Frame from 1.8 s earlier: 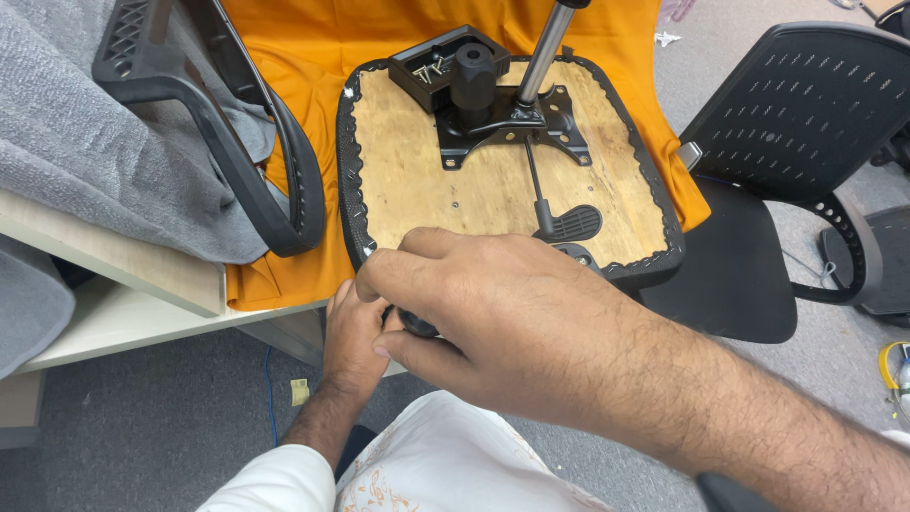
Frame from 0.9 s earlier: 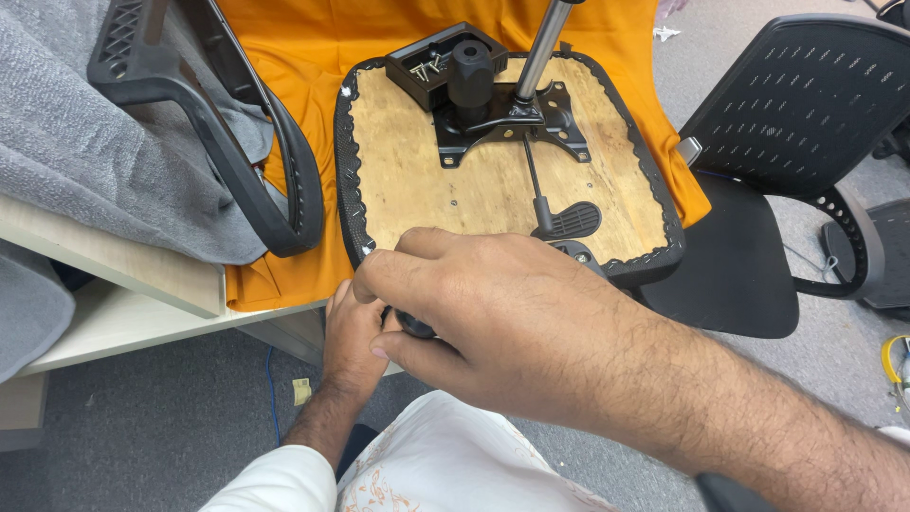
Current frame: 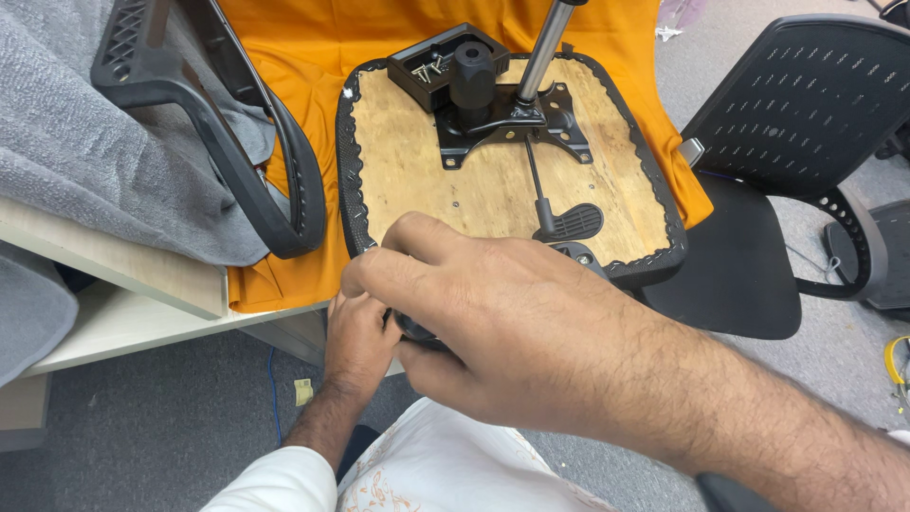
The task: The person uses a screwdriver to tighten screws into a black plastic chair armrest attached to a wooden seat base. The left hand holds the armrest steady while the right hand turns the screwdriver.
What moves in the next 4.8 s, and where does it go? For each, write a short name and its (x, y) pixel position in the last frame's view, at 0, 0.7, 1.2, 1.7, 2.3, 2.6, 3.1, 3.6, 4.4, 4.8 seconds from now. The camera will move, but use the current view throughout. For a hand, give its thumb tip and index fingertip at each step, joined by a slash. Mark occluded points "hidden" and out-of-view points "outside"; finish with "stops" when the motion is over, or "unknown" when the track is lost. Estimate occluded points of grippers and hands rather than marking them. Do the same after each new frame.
black-handled screwdriver: (414, 326) (429, 275) (430, 279) (425, 294) (423, 290) (420, 291) (414, 296) (417, 297) (436, 268) (437, 266)
right hand: (410, 351)/(370, 300) (399, 307)/(435, 259) (392, 301)/(408, 256) (414, 325)/(375, 265) (409, 320)/(374, 260) (419, 317)/(361, 258) (390, 326)/(356, 259) (408, 322)/(383, 269) (415, 299)/(412, 242) (420, 298)/(412, 239)

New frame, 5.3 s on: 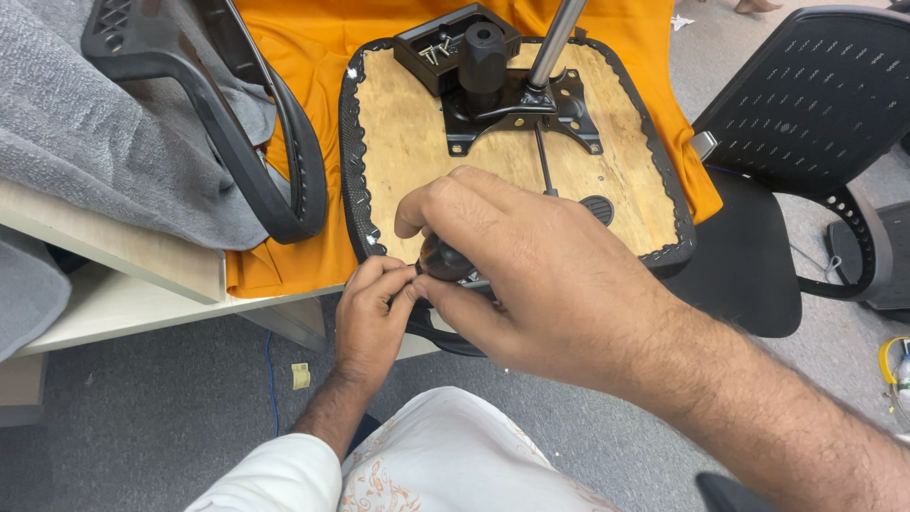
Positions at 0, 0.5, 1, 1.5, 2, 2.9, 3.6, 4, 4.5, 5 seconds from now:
black-handled screwdriver: (442, 260) (447, 259) (445, 255) (428, 260) (425, 262) (414, 287) (419, 285) hidden hidden hidden
right hand: (425, 290)/(415, 228) (426, 289)/(415, 225) (423, 285)/(416, 221) (429, 297)/(392, 231) (420, 303)/(394, 240) (389, 309)/(391, 261) (415, 305)/(381, 247) (379, 321)/(380, 254) (393, 316)/(356, 251) (388, 304)/(341, 255)

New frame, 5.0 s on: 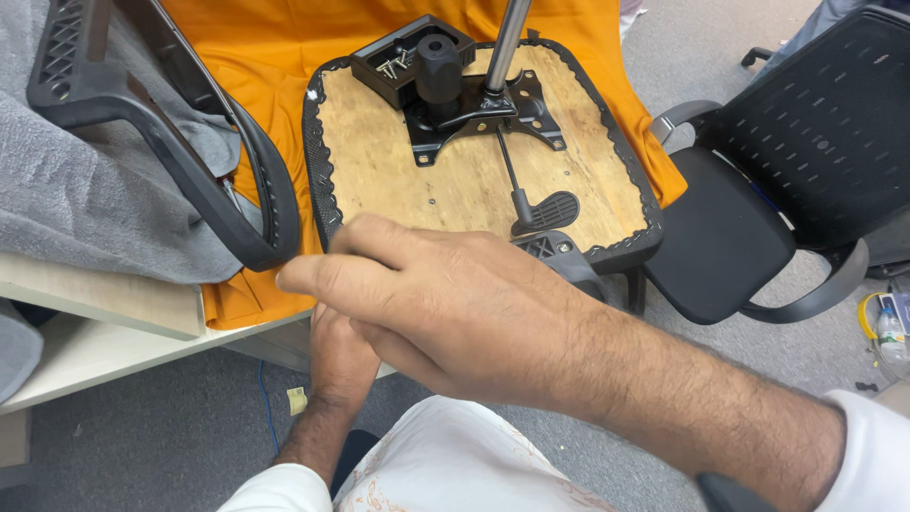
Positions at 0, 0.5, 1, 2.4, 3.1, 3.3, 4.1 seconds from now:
black-handled screwdriver: hidden (368, 325) hidden hidden (390, 318) (367, 347) (388, 277)
left hand: (404, 301)/(384, 273) (398, 301)/(383, 281) (407, 305)/(386, 278) (396, 305)/(380, 287) (400, 315)/(392, 291) (391, 306)/(388, 296) (395, 301)/(383, 295)
right hand: (348, 323)/(295, 279) (354, 344)/(304, 285) (336, 359)/(312, 295) (348, 335)/(294, 277) (357, 338)/(313, 277) (357, 363)/(311, 324) (388, 312)/(360, 253)

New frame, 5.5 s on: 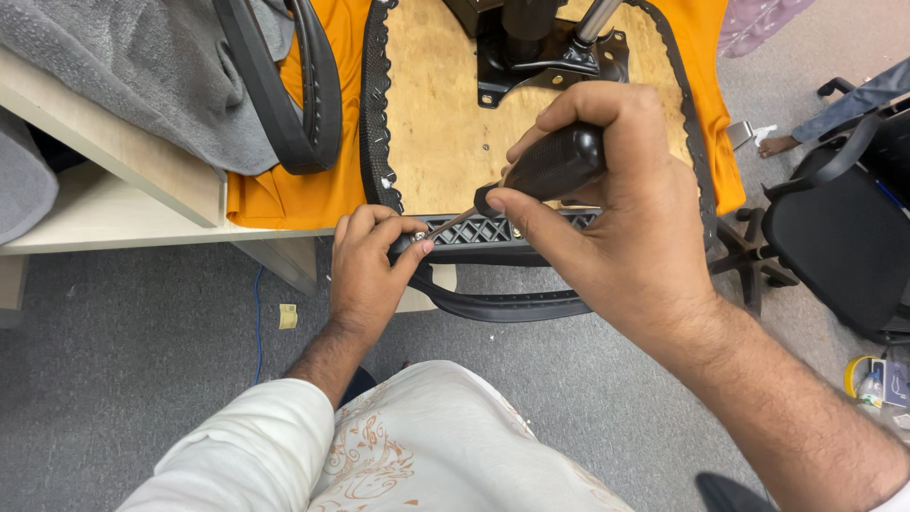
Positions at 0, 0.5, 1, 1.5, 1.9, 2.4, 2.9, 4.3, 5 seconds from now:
black-handled screwdriver: (529, 176) (520, 188) (467, 226) (435, 228) (447, 232) (444, 218) (448, 208) (432, 236) (464, 246)
right hand: (499, 187)/(555, 111) (490, 199)/(545, 130) (443, 244)/(423, 170) (410, 247)/(365, 143) (414, 257)/(404, 180) (425, 247)/(393, 161) (434, 242)/(379, 124) (416, 261)/(374, 179) (441, 268)/(419, 196)

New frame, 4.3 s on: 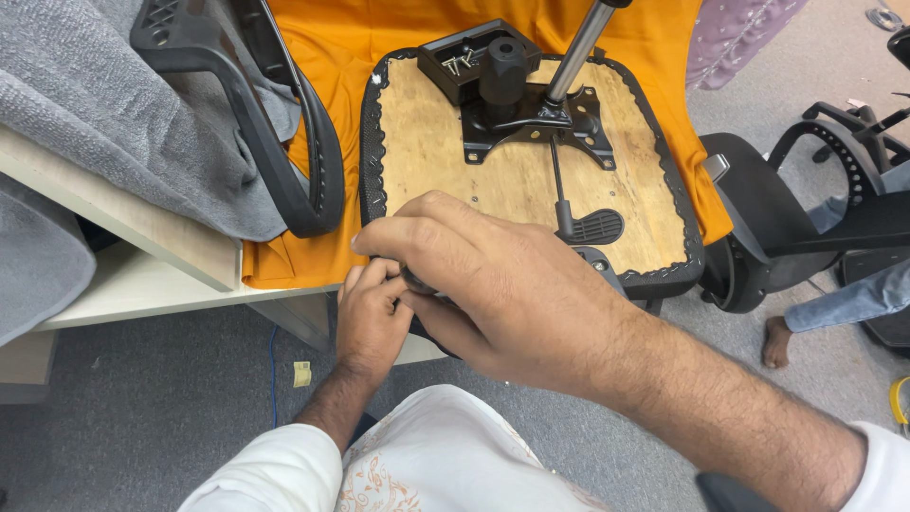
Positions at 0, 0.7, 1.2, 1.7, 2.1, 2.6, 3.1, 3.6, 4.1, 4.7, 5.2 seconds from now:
black-handled screwdriver: (418, 282) (447, 288) (524, 225) (513, 226) (510, 228) (497, 231) (493, 225) (511, 221) (489, 240) (481, 250) (460, 276)
left hand: (418, 291)/(420, 287) (419, 293)/(413, 268) (421, 290)/(418, 284) (425, 292)/(401, 298) (424, 290)/(407, 292) (424, 288)/(413, 280) (433, 295)/(422, 276) (422, 291)/(411, 275) (425, 293)/(416, 274) stops
right hand: (407, 304)/(365, 239) (430, 307)/(404, 249) (488, 251)/(490, 174) (480, 247)/(479, 179) (473, 248)/(472, 177) (469, 261)/(466, 180) (469, 255)/(469, 183) (503, 230)/(533, 164) (497, 260)/(499, 201) (478, 263)/(481, 216) (446, 304)/(437, 256)

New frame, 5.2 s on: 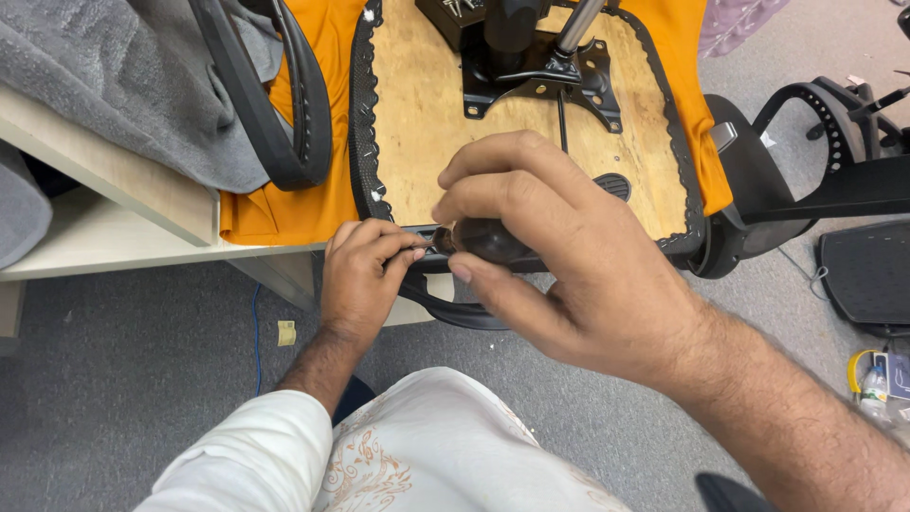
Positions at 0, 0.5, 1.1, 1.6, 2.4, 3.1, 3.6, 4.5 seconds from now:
black-handled screwdriver: (478, 239) (440, 260) (441, 271) (442, 282) (439, 267) (442, 259) (438, 263) (431, 271)
right hand: (460, 270)/(454, 215) (437, 295)/(445, 247) (434, 295)/(389, 208) (423, 313)/(395, 220) (422, 289)/(454, 247) (450, 293)/(469, 244) (440, 298)/(390, 227) (440, 307)/(457, 257)

